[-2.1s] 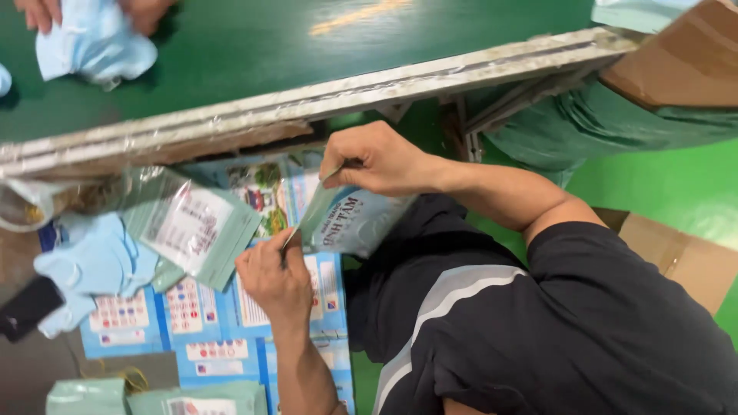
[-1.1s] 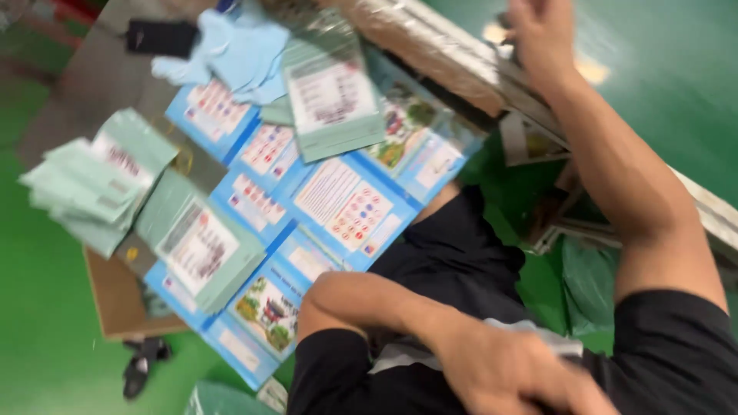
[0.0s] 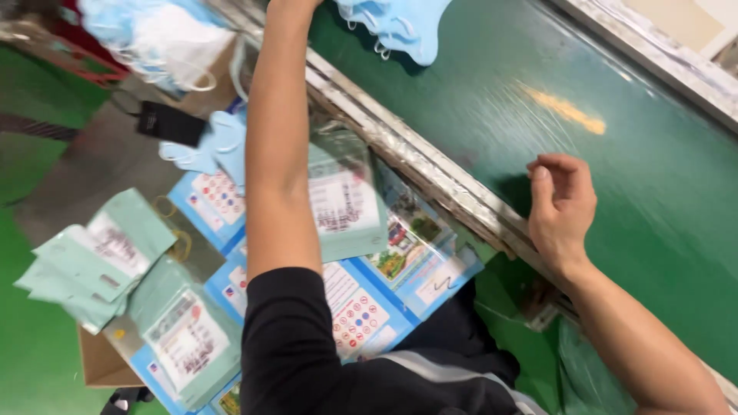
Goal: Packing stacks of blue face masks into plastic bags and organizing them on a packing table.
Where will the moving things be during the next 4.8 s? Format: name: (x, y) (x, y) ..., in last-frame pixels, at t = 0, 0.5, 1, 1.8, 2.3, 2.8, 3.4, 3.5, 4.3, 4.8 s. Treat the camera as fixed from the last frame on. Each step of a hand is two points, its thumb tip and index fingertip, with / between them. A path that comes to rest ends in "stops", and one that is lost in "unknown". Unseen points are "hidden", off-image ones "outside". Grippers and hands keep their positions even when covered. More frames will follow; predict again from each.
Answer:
stack of blue face masks: hidden hidden (520, 162) (529, 172) (543, 183) (508, 214) (299, 300) (291, 304) (263, 296) (272, 301)
green printed plastic mask bag: (343, 202) (343, 202) (343, 202) (343, 202) (343, 202) (343, 202) (343, 202) (343, 202) (317, 237) (319, 234)
right hand: (539, 166)/(543, 157) (548, 151)/(563, 139) (550, 128)/(568, 120) unknown

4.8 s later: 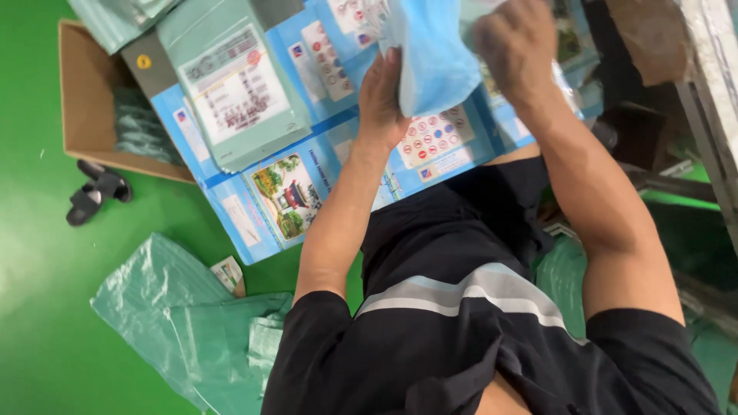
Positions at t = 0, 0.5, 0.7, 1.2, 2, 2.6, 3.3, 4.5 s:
stack of blue face masks: (432, 55) (452, 78) (453, 86) (474, 99) (530, 39) hidden hidden hidden
green printed plastic mask bag: (479, 12) (452, 14) (464, 16) (532, 9) (542, 27) (533, 117) (534, 141) (612, 131)
left hand: (398, 53)/(411, 34) (439, 62)/(432, 68) (440, 60)/(437, 55) (443, 89)/(448, 72) (437, 68)/(460, 62) (504, 130)/(504, 96) (521, 130)/(520, 123) (521, 79)/(533, 55)
right hand: (484, 34)/(485, 29) (496, 26)/(500, 25) (476, 64)/(497, 42) (509, 49)/(511, 29) (482, 88)/(492, 62) (543, 106)/(565, 85) (539, 125)/(548, 121) (670, 145)/(697, 131)

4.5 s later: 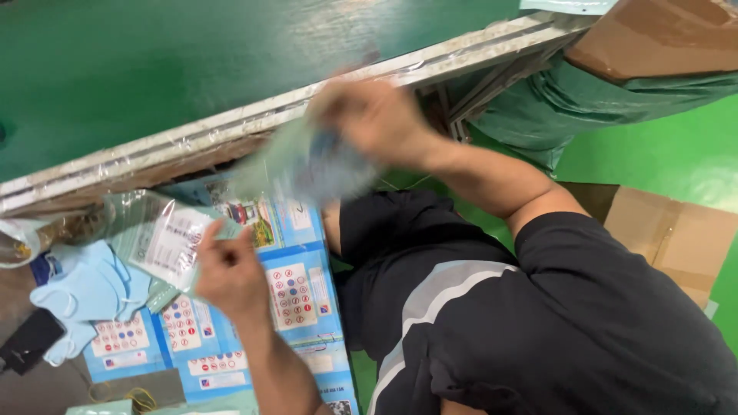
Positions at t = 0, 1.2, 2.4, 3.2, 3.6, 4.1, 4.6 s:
stack of blue face masks: hidden (89, 16) outside outside outside (174, 258) (249, 271)
left hand: (245, 230)/(226, 225) (2, 3)/outside (236, 29)/outside (271, 38)/outside (210, 79)/(134, 50) (137, 269)/(145, 274) (257, 281)/(185, 317)
right hand: (336, 118)/(325, 102) (375, 0)/outside (276, 30)/outside (236, 50)/outside (240, 11)/outside (282, 280)/(254, 265) (267, 257)/(244, 246)

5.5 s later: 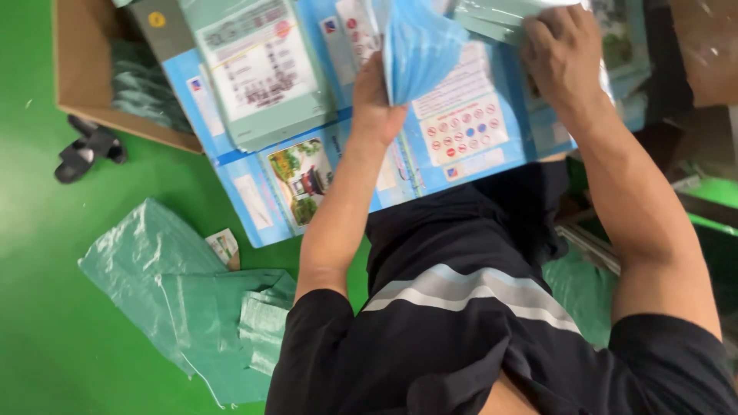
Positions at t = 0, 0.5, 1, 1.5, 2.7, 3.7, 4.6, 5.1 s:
stack of blue face masks: (417, 46) (425, 37) (428, 38) (484, 75) (580, 68) (573, 57) hidden hidden
green printed plastic mask bag: (502, 16) (526, 10) (526, 7) outside (643, 37) (576, 53) (632, 131) (629, 129)
left hand: (378, 52)/(395, 47) (385, 39)/(409, 33) (403, 49)/(419, 31) (469, 66)/(469, 71) (522, 86)/(520, 85) (517, 72)/(502, 60) (600, 115)/(609, 106) (588, 109)/(607, 100)
right hand: (535, 43)/(529, 35) (535, 50)/(536, 49) (518, 57)/(522, 59) (515, 64)/(521, 60) (565, 92)/(572, 58) (557, 138)/(580, 109) (601, 121)/(628, 114) (615, 117)/(637, 118)

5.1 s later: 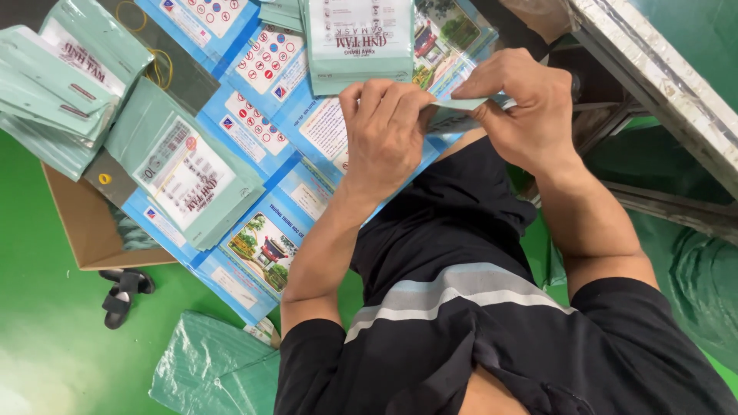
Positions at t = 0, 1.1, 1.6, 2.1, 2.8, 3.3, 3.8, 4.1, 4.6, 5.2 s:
green printed plastic mask bag: (454, 113) (736, 89) hidden hidden hidden hidden hidden hidden hidden hidden
stack of blue face masks: hidden outside outside outside outside outside outside outside (212, 184) (329, 124)
left hand: (427, 106)/(429, 97) (382, 63)/(379, 29) outside outside (715, 35)/outside outside outside outside (305, 22)/(281, 13) (317, 133)/(258, 108)
right hand: (453, 101)/(465, 96) outside outside outside outside outside outside outside (412, 149)/(400, 119) (360, 131)/(350, 102)

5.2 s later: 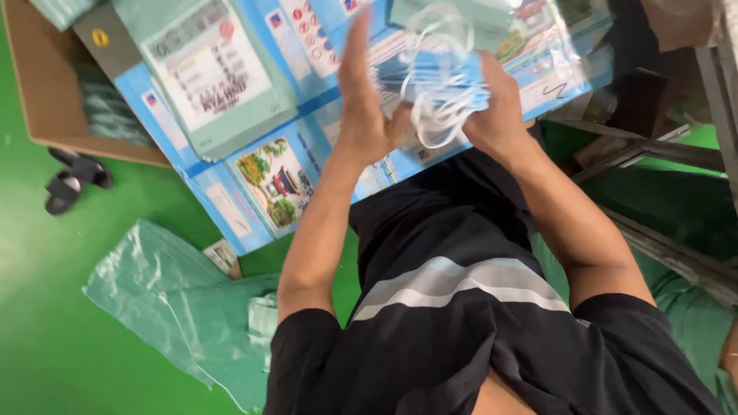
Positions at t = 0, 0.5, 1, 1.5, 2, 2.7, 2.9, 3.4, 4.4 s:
stack of blue face masks: (436, 83) (373, 55) (442, 42) (448, 85) (487, 81) (503, 26) (482, 17) (540, 95) hidden
green printed plastic mask bag: (479, 14) (435, 11) outside outside outside (526, 5) (482, 17) (538, 95) (550, 121)
left hand: (407, 87)/(355, 32) (358, 71)/(354, 60) (399, 47)/(395, 17) (438, 53)/(431, 46) (459, 64)/(456, 23) (449, 55)/(441, 36) (415, 38)/(409, 29) (537, 110)/(532, 53) (516, 119)/(540, 103)
right hand: (438, 99)/(443, 62) (467, 28)/(466, 9) (464, 38)/(468, 31) (483, 35)/(492, 26) (530, 42)/(530, 6) (463, 89)/(477, 58) (447, 133)/(450, 107) (563, 98)/(576, 79) (577, 117)/(585, 101)

